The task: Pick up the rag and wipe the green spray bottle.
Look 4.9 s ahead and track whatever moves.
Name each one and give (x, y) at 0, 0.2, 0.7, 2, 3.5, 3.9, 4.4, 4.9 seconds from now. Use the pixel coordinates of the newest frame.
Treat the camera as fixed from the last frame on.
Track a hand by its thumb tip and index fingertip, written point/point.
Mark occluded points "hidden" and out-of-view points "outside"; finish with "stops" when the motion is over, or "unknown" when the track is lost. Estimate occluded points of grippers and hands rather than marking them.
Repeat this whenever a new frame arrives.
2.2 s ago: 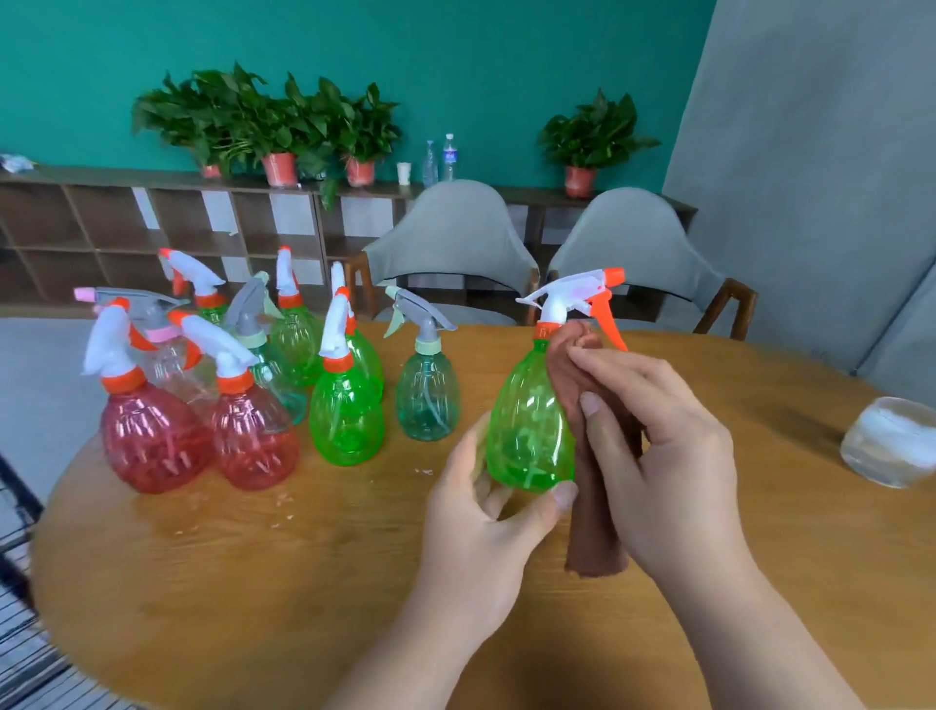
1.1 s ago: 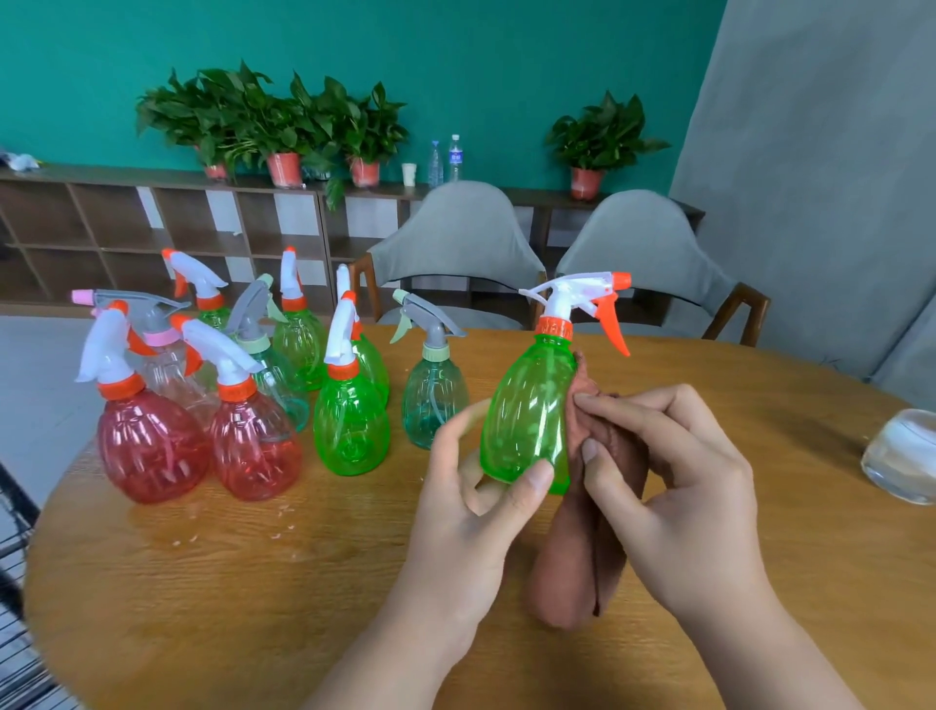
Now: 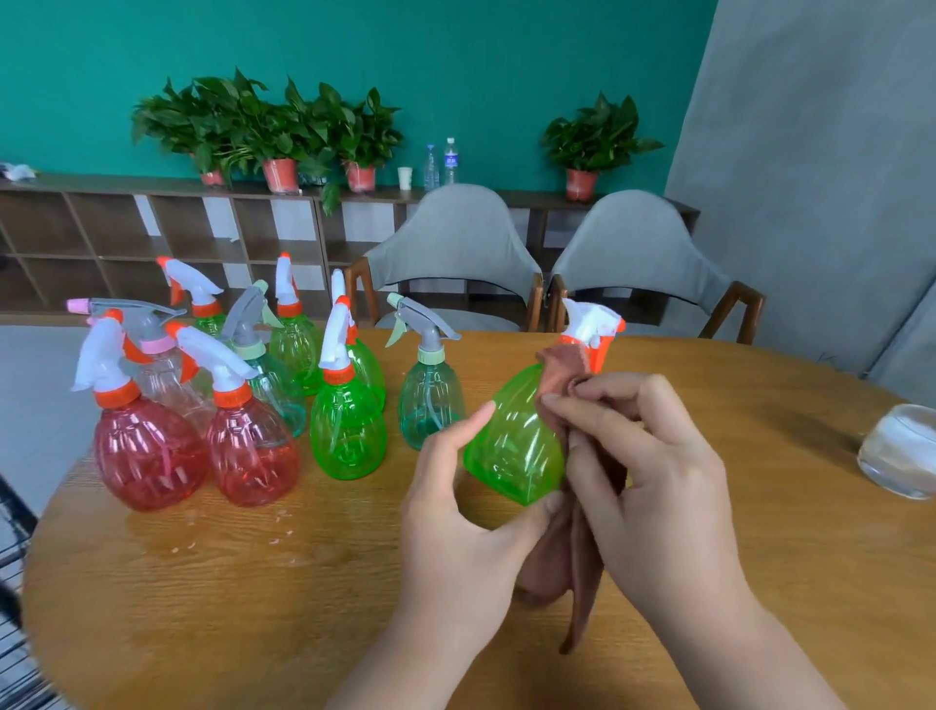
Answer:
green spray bottle with white and orange trigger: (531, 420) (542, 425) (545, 417) (550, 389) (515, 402) (528, 396) (533, 395) (536, 391)
reddish-brown rag: (567, 512) (581, 491) (584, 506) (600, 450) (540, 469) (502, 388) (477, 419) (483, 405)
left hand: (561, 497)/(493, 405) (569, 502)/(506, 408) (564, 496)/(506, 401) (559, 474)/(501, 385) (526, 462)/(479, 390) (520, 472)/(458, 385) (522, 451)/(499, 393) (513, 457)/(459, 380)
right hand: (582, 435)/(562, 401) (600, 428)/(576, 391) (610, 426)/(589, 380) (539, 448)/(602, 360) (556, 451)/(543, 386) (508, 483)/(492, 407) (481, 504)/(454, 461) (496, 480)/(477, 421)

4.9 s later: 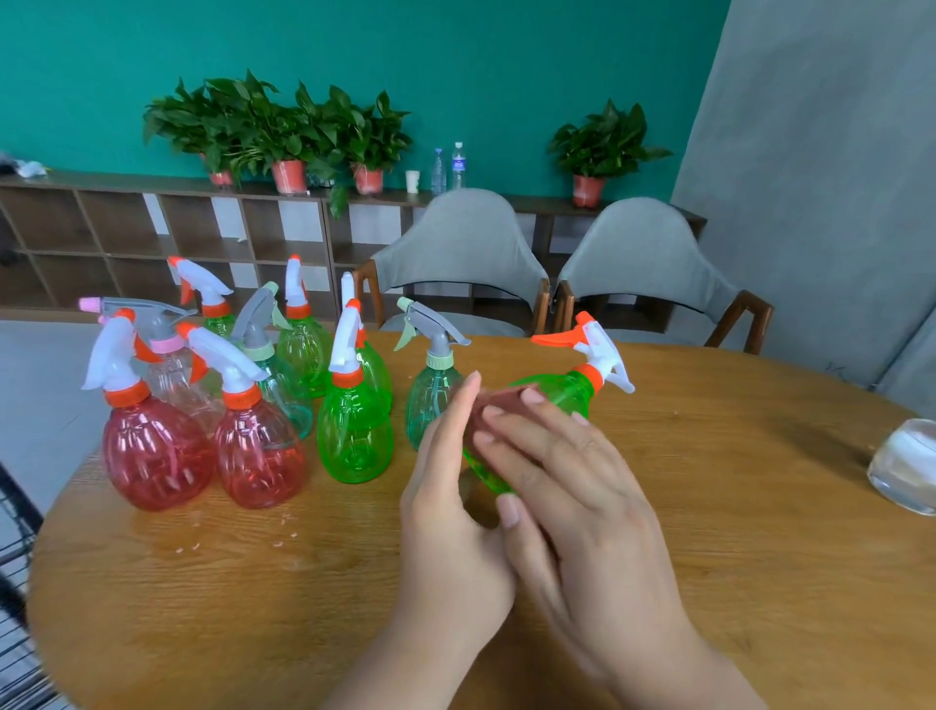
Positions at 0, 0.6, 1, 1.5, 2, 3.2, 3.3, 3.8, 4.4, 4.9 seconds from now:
green spray bottle with white and orange trigger: (547, 400) (528, 413) (505, 401) (544, 406) (562, 416) (543, 399) (539, 397) (529, 432) (526, 426) (489, 438)
reddish-brown rag: (494, 413) (549, 491) (520, 467) (578, 491) (612, 477) (533, 487) (539, 483) (571, 470) (550, 559) (485, 403)
left hand: (524, 465)/(470, 386) (542, 467)/(483, 387) (516, 440)/(474, 380) (522, 472)/(541, 408) (591, 495)/(529, 397) (503, 493)/(493, 388) (505, 494)/(491, 395) (542, 482)/(513, 385) (572, 477)/(498, 380) (509, 472)/(478, 380)
right hand: (506, 488)/(488, 429) (559, 442)/(562, 371) (528, 463)/(536, 381) (510, 478)/(574, 372) (523, 496)/(595, 389) (515, 492)/(516, 423) (504, 498)/(524, 413) (548, 454)/(547, 381) (584, 442)/(558, 374) (509, 490)/(503, 412)

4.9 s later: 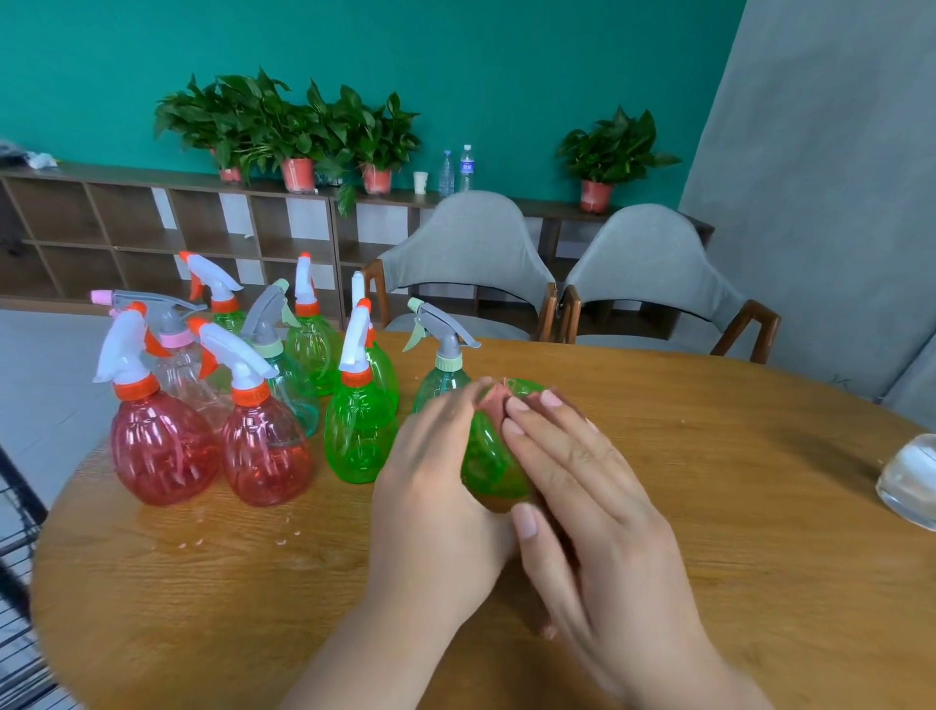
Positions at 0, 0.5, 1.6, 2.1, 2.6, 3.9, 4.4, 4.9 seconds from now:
reddish-brown rag: (499, 407) (549, 565) hidden hidden hidden hidden hidden hidden
left hand: (519, 477)/(490, 383) (549, 477)/(513, 378) unknown
right hand: (521, 496)/(517, 416) (551, 464)/(539, 400) unknown

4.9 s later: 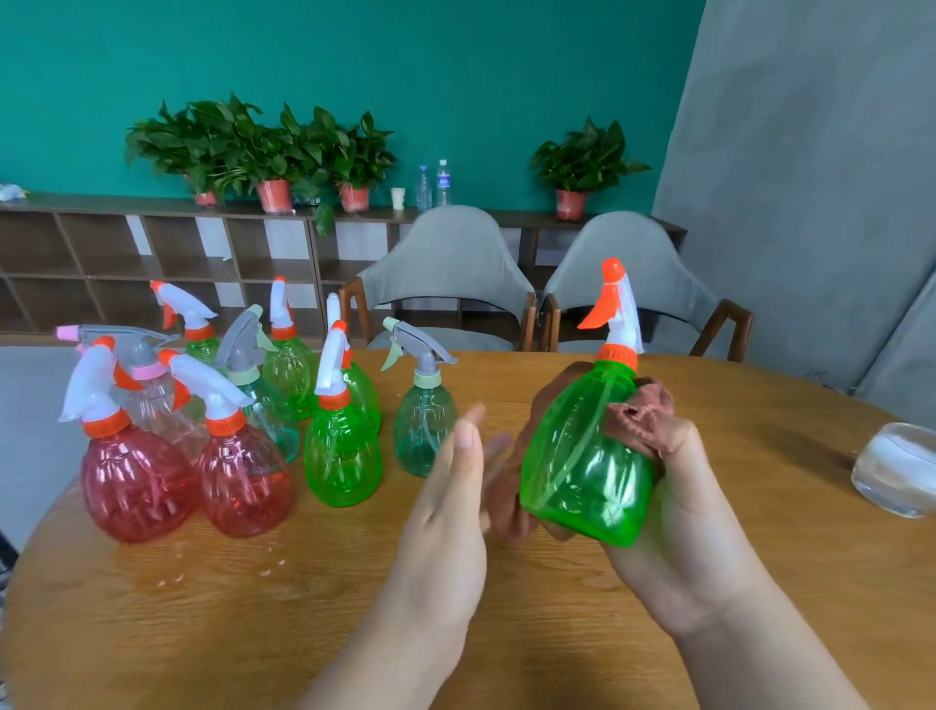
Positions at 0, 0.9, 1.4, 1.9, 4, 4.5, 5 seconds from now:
green spray bottle with white and orange trigger: hidden (585, 438) (546, 432) (512, 418) (558, 505) (580, 502) (516, 431)
reddish-brown rag: hidden (601, 421) (586, 425) (570, 428) (573, 429) (585, 417) (554, 439)

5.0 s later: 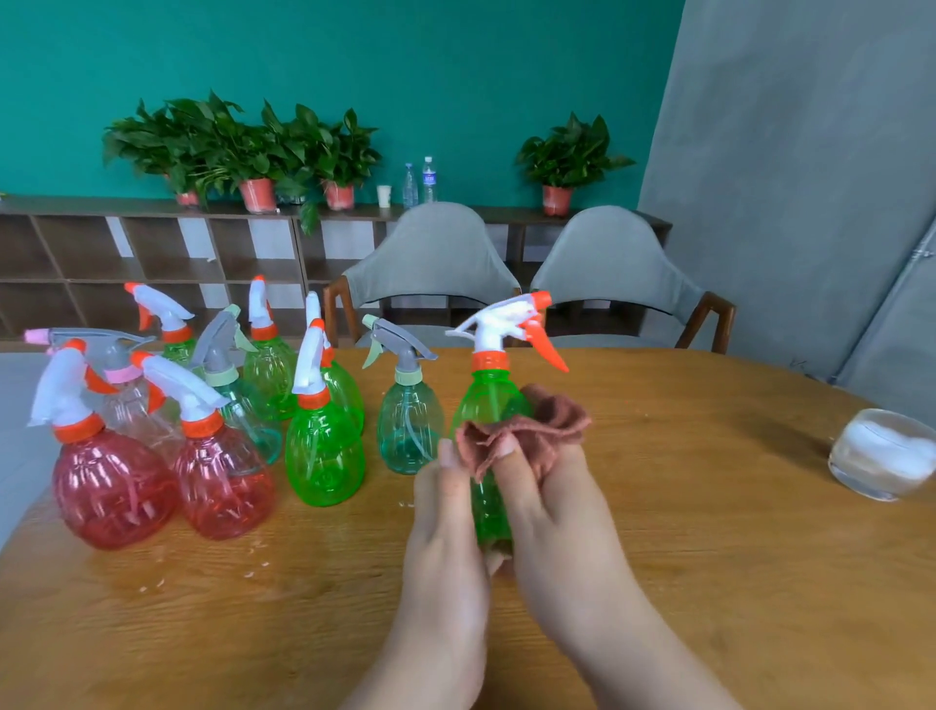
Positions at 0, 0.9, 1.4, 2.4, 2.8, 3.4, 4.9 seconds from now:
green spray bottle with white and orange trigger: (493, 425) (472, 429) (443, 432) (494, 499) (506, 494) (511, 511) (482, 486)
reddish-brown rag: (529, 432) (524, 445) (517, 446) (501, 436) (559, 427) (524, 402) (546, 492)
left hand: (459, 452)/(497, 441) (434, 439)/(469, 426) (464, 431)/(457, 416) (518, 508)/(501, 444) (531, 515)/(509, 458) (543, 529)/(506, 462) (522, 542)/(468, 447)
right hand: (496, 425)/(500, 408) (503, 454)/(494, 416) (501, 476)/(488, 406) (514, 439)/(505, 428) (587, 407)/(577, 381) (540, 432)/(535, 397) (573, 422)/(557, 378)

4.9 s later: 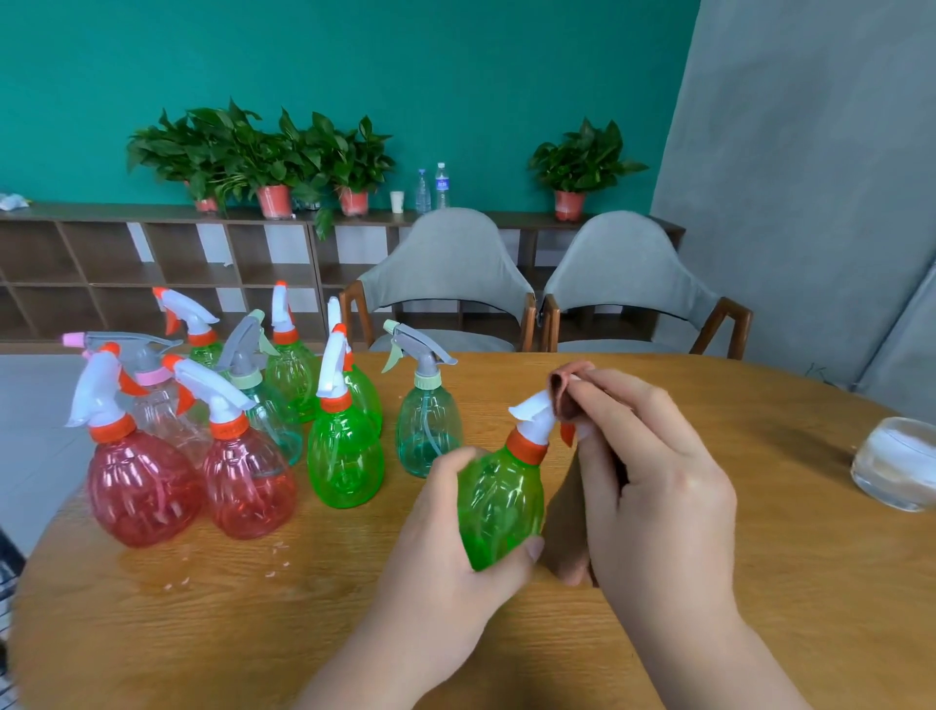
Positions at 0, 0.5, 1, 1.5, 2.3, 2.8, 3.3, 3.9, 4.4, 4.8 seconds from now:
green spray bottle with white and orange trigger: (505, 490) (481, 480) (483, 476) (484, 483) (510, 504) (516, 537) (516, 517) (505, 512) (510, 482) (491, 468)
reddish-brown rag: (569, 498) (531, 404) (551, 493) (541, 415) (587, 521) (599, 512) (566, 408) (575, 530) (588, 545) (576, 546)
left hand: (544, 546)/(491, 452) (505, 527)/(467, 427) (503, 520)/(465, 421) (513, 530)/(478, 432) (541, 549)/(519, 459) (520, 539)/(540, 498) (542, 521)/(537, 480) (507, 519)/(533, 488) (516, 495)/(502, 459) (508, 471)/(497, 456)
right hand: (596, 428)/(580, 384) (560, 452)/(538, 412) (574, 449)/(556, 402) (573, 448)/(555, 399) (609, 426)/(591, 384) (610, 408)/(600, 373) (575, 435)/(576, 390) (576, 416)/(578, 392) (584, 402)/(555, 391) (558, 432)/(556, 413)

